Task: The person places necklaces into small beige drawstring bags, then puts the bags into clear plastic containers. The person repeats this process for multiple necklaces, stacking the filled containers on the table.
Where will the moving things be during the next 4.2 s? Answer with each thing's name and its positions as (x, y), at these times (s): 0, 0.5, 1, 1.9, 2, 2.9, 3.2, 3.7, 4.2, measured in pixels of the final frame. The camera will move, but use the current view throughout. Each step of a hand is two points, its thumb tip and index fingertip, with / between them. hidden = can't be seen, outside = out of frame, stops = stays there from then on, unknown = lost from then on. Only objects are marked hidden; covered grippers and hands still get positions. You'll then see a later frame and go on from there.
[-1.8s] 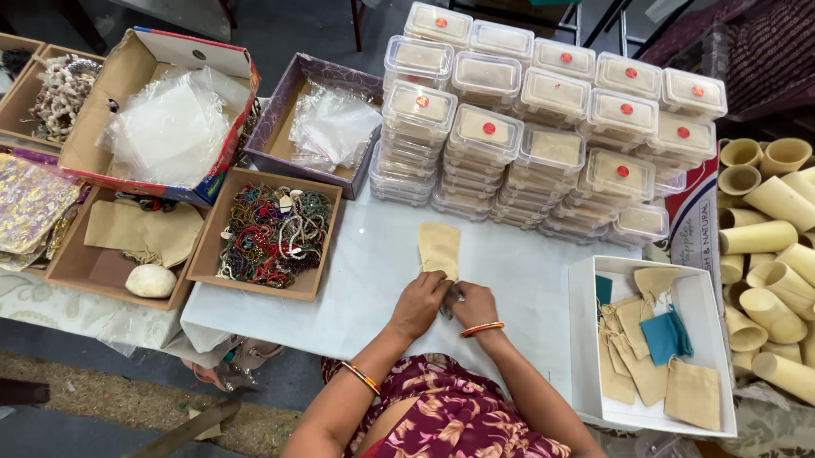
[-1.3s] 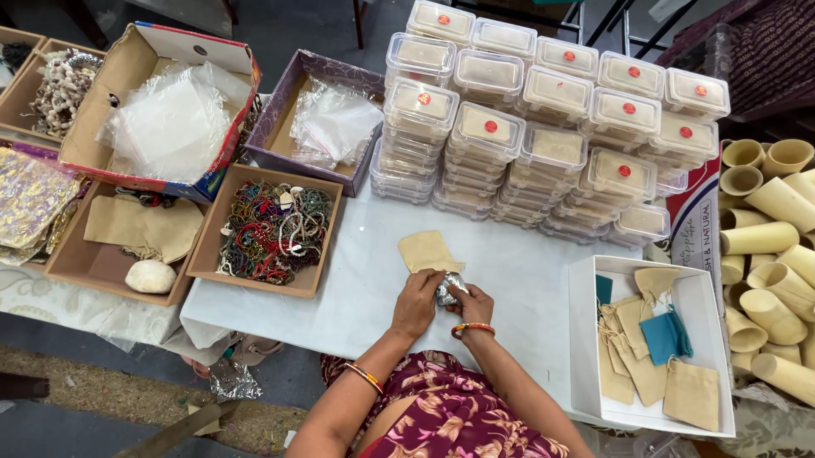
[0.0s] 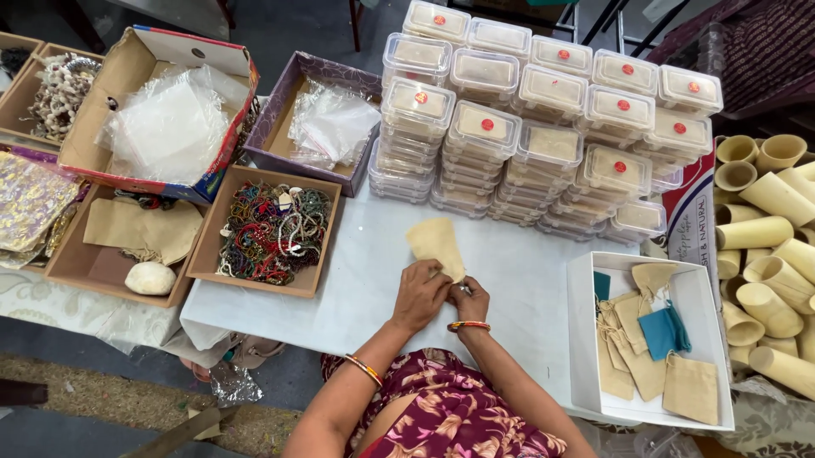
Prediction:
beige drawstring pouch: (436, 248) (423, 251) (437, 269) (441, 278) (443, 280) (442, 283) (447, 282) (439, 281) (435, 282)
left hand: (448, 288)/(448, 279) (431, 267)/(426, 258) (447, 289)/(443, 283) (428, 297)/(424, 287) (424, 296)/(420, 289) (434, 339)/(435, 338) (449, 278)/(449, 274) (446, 315)/(444, 305) (428, 305)/(430, 288)
right hand: (452, 285)/(452, 277) (444, 286)/(447, 272) (458, 284)/(462, 275) (443, 295)/(453, 274) (444, 307)/(461, 276) (438, 296)/(435, 291) (440, 304)/(447, 281) (458, 324)/(449, 309) (441, 315)/(445, 294)

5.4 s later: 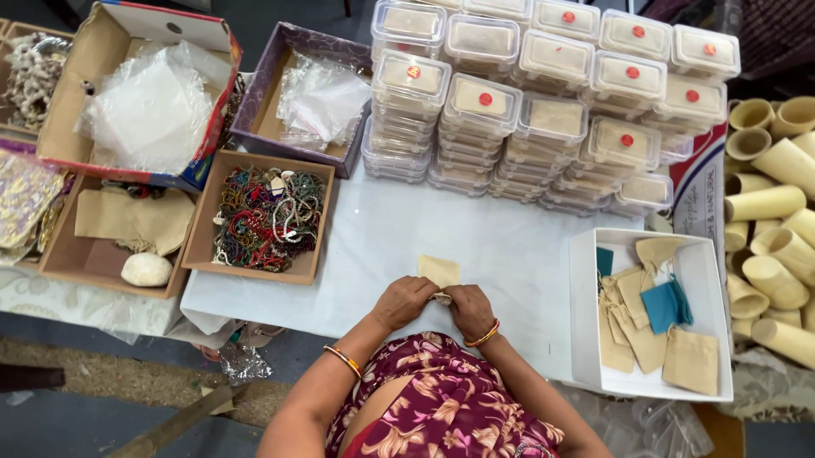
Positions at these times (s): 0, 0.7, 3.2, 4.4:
beige drawstring pouch: (438, 275) (432, 288) (419, 302) (430, 268)
left hand: (430, 295)/(435, 290) (425, 288)/(419, 276) (426, 298)/(404, 295) (433, 283)/(423, 258)
right hand: (450, 297)/(444, 290) (438, 286)/(448, 280) outside (440, 277)/(436, 255)

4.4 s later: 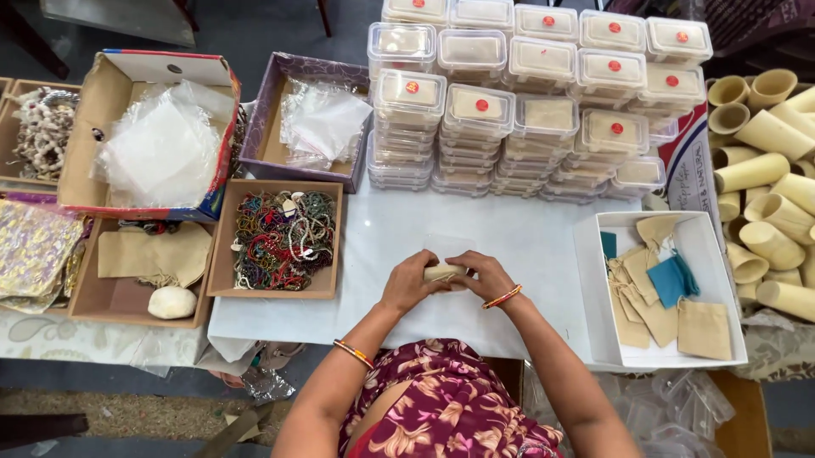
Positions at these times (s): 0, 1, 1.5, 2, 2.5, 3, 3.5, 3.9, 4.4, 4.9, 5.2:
clear plastic lidded container: (443, 276) (442, 264) (440, 267) (442, 260) (446, 265) (444, 266) (444, 263) (444, 262) (445, 268) stops
left hand: (447, 287)/(435, 264) (422, 284)/(432, 278) (431, 288)/(429, 272) (426, 284)/(430, 276) (439, 281)/(428, 258) (434, 283)/(426, 258) (432, 274)/(430, 257) (437, 277)/(437, 254) (433, 284)/(427, 263) stops
right hand: (453, 280)/(446, 260) (457, 289)/(448, 276) (448, 289)/(450, 269) (455, 279)/(451, 274) (453, 279)/(460, 263) (451, 282)/(461, 264) (451, 278)/(461, 274) (449, 275)/(452, 250) (450, 286)/(450, 263) stops

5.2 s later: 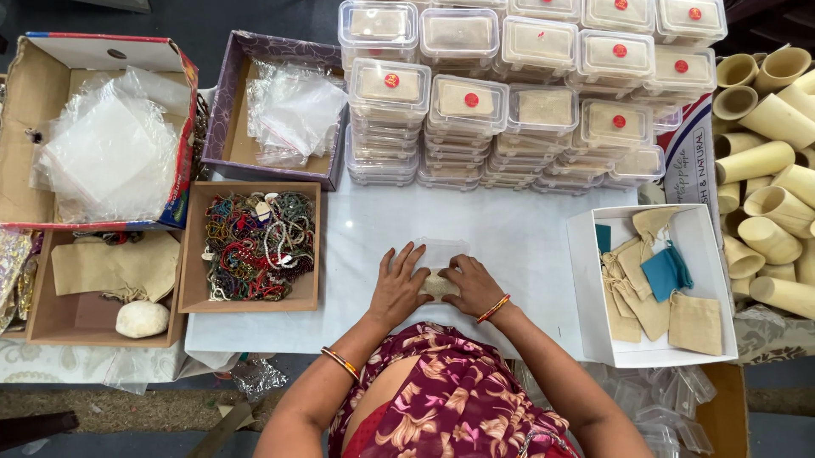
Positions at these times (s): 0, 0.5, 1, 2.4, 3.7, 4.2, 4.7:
beige drawstring pouch: (438, 285) (434, 291) (433, 290) (441, 291) (449, 291) (446, 283) (605, 217)
clear plastic lidded container: (439, 282) (435, 287) (434, 288) (441, 289) (449, 291) (446, 282) (605, 217)
left hand: (431, 300)/(425, 272) (431, 287)/(418, 283) (428, 283)/(418, 277) (427, 304)/(427, 281) (431, 308)/(430, 275) (428, 284)/(433, 265) (488, 286)/(481, 235)
right hand: (445, 301)/(442, 274) (442, 289)/(443, 276) (445, 291)/(439, 279) (461, 300)/(458, 272) (471, 302)/(471, 275) (469, 294)/(468, 274) (618, 240)/(630, 220)

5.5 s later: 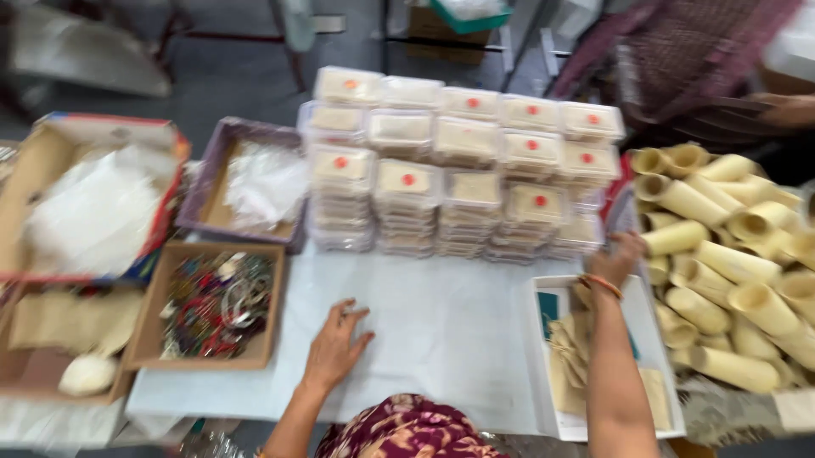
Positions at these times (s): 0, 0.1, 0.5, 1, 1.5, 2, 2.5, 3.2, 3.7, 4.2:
dark bead necklace with red tassel: hidden hidden hidden (241, 315) (204, 308) (195, 288) (205, 265) (172, 302) hidden hidden
white and grey-green bead necklace: hidden hidden hidden hidden hidden hidden hidden hidden (228, 273) (222, 290)
left hand: (367, 332)/(361, 308) (316, 314)/(308, 295) (219, 306)/(208, 286) (245, 312)/(239, 308) (187, 289)/(184, 295) (213, 306)/(220, 298) (194, 301)/(200, 301) (192, 305)/(187, 292) (254, 295)/(246, 286) (211, 281)/(209, 280)
right hand: (604, 250)/(608, 238) (587, 265)/(596, 253) (407, 297)/(407, 286) (324, 333)/(322, 324) (244, 326)/(240, 307) (189, 282)/(179, 271) (218, 216)/(216, 212) (226, 292)/(202, 281) (274, 306)/(263, 298) (226, 301)/(227, 293)

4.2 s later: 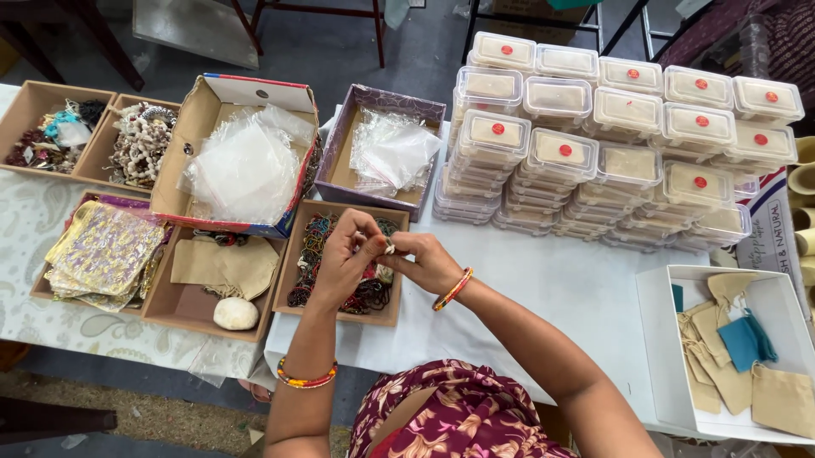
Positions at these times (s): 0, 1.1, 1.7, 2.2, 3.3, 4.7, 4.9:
white and grey-green bead necklace: (387, 248) (364, 255) (375, 246) (340, 267) (460, 264) (478, 267) (469, 248)
left hand: (388, 238)/(381, 237) (347, 256)/(354, 249) (372, 256)/(365, 254) (345, 265)/(334, 257) (452, 263)/(450, 267) (473, 255)/(479, 263) (468, 253)/(473, 238)
right hand: (385, 260)/(384, 252) (397, 215)/(386, 218) (447, 208)/(443, 217) (377, 247)/(363, 237) (478, 249)/(480, 242) (487, 263)/(490, 262) (476, 272)/(475, 263)

